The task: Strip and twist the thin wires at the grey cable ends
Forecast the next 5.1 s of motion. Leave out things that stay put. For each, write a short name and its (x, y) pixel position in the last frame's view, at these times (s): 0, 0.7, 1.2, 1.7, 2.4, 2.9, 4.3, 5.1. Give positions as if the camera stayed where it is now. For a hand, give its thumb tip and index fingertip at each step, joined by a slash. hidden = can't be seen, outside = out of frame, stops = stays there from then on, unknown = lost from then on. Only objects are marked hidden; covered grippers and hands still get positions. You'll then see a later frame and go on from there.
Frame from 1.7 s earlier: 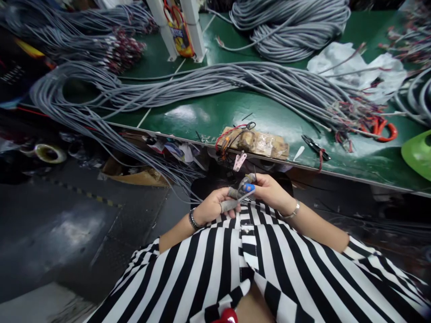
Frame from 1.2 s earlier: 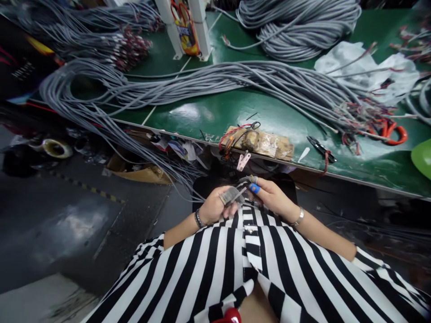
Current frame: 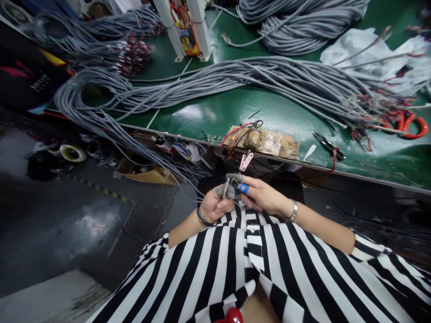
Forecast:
grey multi-core cable: (226, 190) (238, 200) (241, 199) (243, 199) (242, 197) (244, 205) (235, 200) (242, 209)
left hand: (229, 184)/(229, 198) (239, 193)/(241, 204) (242, 191)/(244, 201) (244, 194)/(245, 204) (242, 189)/(243, 200) (247, 198)/(245, 209) (234, 193)/(238, 202) (242, 214)/(243, 211)
right hand: (238, 186)/(229, 178) (255, 192)/(244, 184) (250, 195)/(239, 185) (254, 183)/(247, 179) (251, 191)/(240, 185) (267, 174)/(263, 170) (255, 191)/(248, 175) (241, 181)/(250, 187)

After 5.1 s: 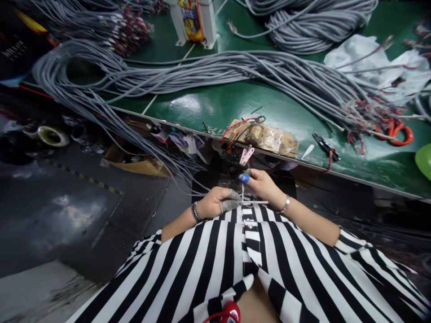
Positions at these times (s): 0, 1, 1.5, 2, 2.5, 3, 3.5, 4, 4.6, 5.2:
grey multi-core cable: (240, 203) (232, 169) (240, 165) (243, 172) (241, 178) (235, 192) (238, 171) (241, 173) (229, 187) (236, 183)
left hand: (240, 207)/(240, 205) (230, 172)/(230, 171) (239, 167)/(238, 171) (244, 172)/(239, 178) (238, 179)/(236, 184) (236, 193)/(234, 197) (236, 172)/(236, 176) (240, 174)/(238, 180) (228, 191)/(228, 193) (238, 184)/(235, 185)
right hand: (241, 175)/(249, 182) (260, 152)/(252, 167) (255, 143)/(245, 161) (255, 141)/(246, 156) (258, 152)/(248, 165) (261, 151)/(251, 166) (252, 147)/(248, 160) (256, 147)/(248, 161) (248, 180)/(244, 176) (252, 183)/(249, 184)

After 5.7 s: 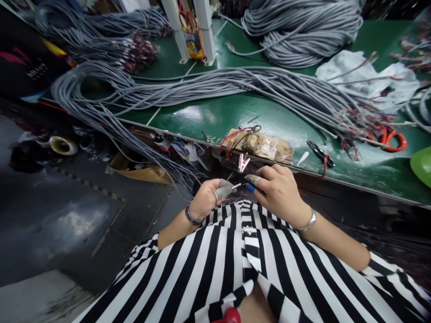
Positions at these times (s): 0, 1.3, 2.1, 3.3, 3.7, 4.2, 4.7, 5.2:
grey multi-core cable: (232, 188) (235, 191) (237, 194) (226, 180) (230, 185) (231, 187) (234, 190) (234, 185)
left hand: (233, 187)/(230, 193) (239, 195)/(236, 196) (241, 199)/(239, 198) (228, 181)/(225, 182) (232, 187)/(229, 188) (235, 191)/(231, 190) (238, 193)/(235, 194) (235, 187)/(233, 187)
right hand: (252, 187)/(254, 184) (243, 190)/(242, 195) (248, 194)/(254, 198) (237, 210)/(241, 210) (247, 183)/(251, 183) (247, 186)/(248, 186) (244, 189)/(244, 181) (241, 191)/(244, 195)

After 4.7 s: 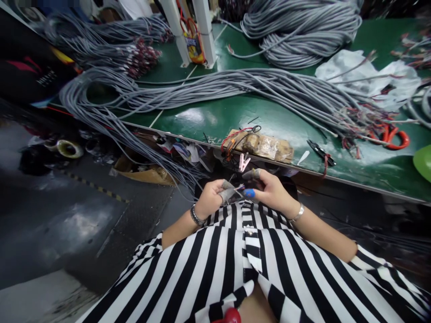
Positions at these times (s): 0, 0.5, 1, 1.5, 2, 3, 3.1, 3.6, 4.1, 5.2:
grey multi-core cable: (235, 189) (234, 184) (235, 188) (234, 185) (236, 191) (233, 189) (232, 188) (235, 189) (230, 180) (238, 188)
small black snips: (322, 153) (322, 153) (322, 153) (322, 153) (322, 153) (322, 153) (322, 153) (322, 153) (321, 152) (259, 180)
left hand: (239, 192)/(236, 193) (235, 186)/(234, 186) (236, 191)/(234, 190) (234, 187)/(231, 188) (238, 194)/(233, 193) (234, 194)/(233, 191) (234, 192)/(232, 189) (230, 192)/(234, 191) (231, 184)/(229, 185) (239, 189)/(236, 192)
right hand: (245, 188)/(245, 181) (242, 189)/(245, 194) (250, 176)/(253, 181) (244, 186)/(244, 167) (244, 191)/(241, 175) (244, 185)/(247, 192) (243, 187)/(242, 192) (240, 198)/(247, 205) (313, 159)/(318, 155) (253, 190)/(259, 191)

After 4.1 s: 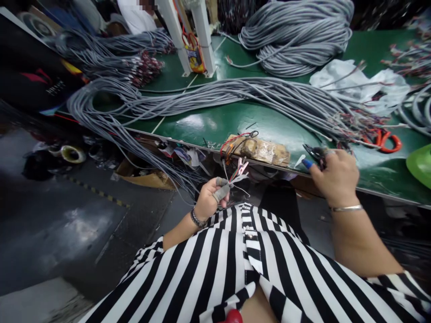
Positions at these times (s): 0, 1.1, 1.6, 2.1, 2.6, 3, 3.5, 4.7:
grey multi-core cable: (229, 184) (236, 191) (235, 192) (234, 192) (233, 203) (232, 203) (236, 205) (232, 197)
small black snips: (315, 156) (256, 183) (252, 182) (246, 180) (237, 185) (245, 183) (240, 184) (240, 191)
left hand: (229, 187)/(228, 188) (237, 192)/(234, 195) (240, 196)/(234, 193) (234, 194)/(231, 193) (232, 203)/(233, 205) (229, 205)/(231, 206) (236, 207)/(233, 208) (232, 199)/(228, 198)
right hand: (308, 163)/(313, 159) (251, 194)/(256, 194) (242, 190)/(248, 182) (239, 190)/(239, 188) (236, 196)/(240, 194) (237, 199)/(232, 184) (234, 197)/(231, 187) (239, 199)/(240, 201)

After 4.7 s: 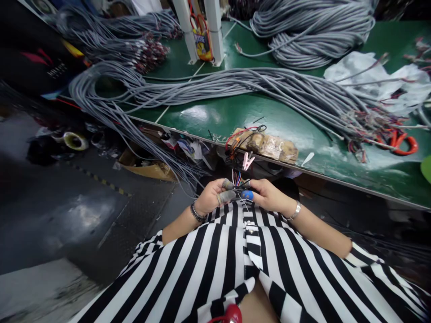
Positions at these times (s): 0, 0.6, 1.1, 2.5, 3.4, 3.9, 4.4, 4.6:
grey multi-core cable: (236, 191) (238, 188) (236, 183) (242, 179) (232, 200) (223, 192) (220, 184) (223, 183)
small black snips: (246, 186) (247, 187) (251, 187) (260, 152) (243, 181) (284, 173) (321, 162) (333, 149)
left hand: (236, 194)/(232, 192) (241, 192)/(234, 192) (236, 184)/(234, 191) (243, 182)/(242, 179) (235, 206)/(232, 201) (225, 194)/(224, 197) (222, 186)/(225, 186) (226, 187)/(226, 189)
right hand: (244, 194)/(244, 196) (244, 193)/(252, 198) (246, 194)/(248, 192) (253, 152)/(253, 164) (237, 188)/(237, 191) (267, 171)/(269, 178) (310, 156)/(311, 162) (319, 148)/(322, 147)

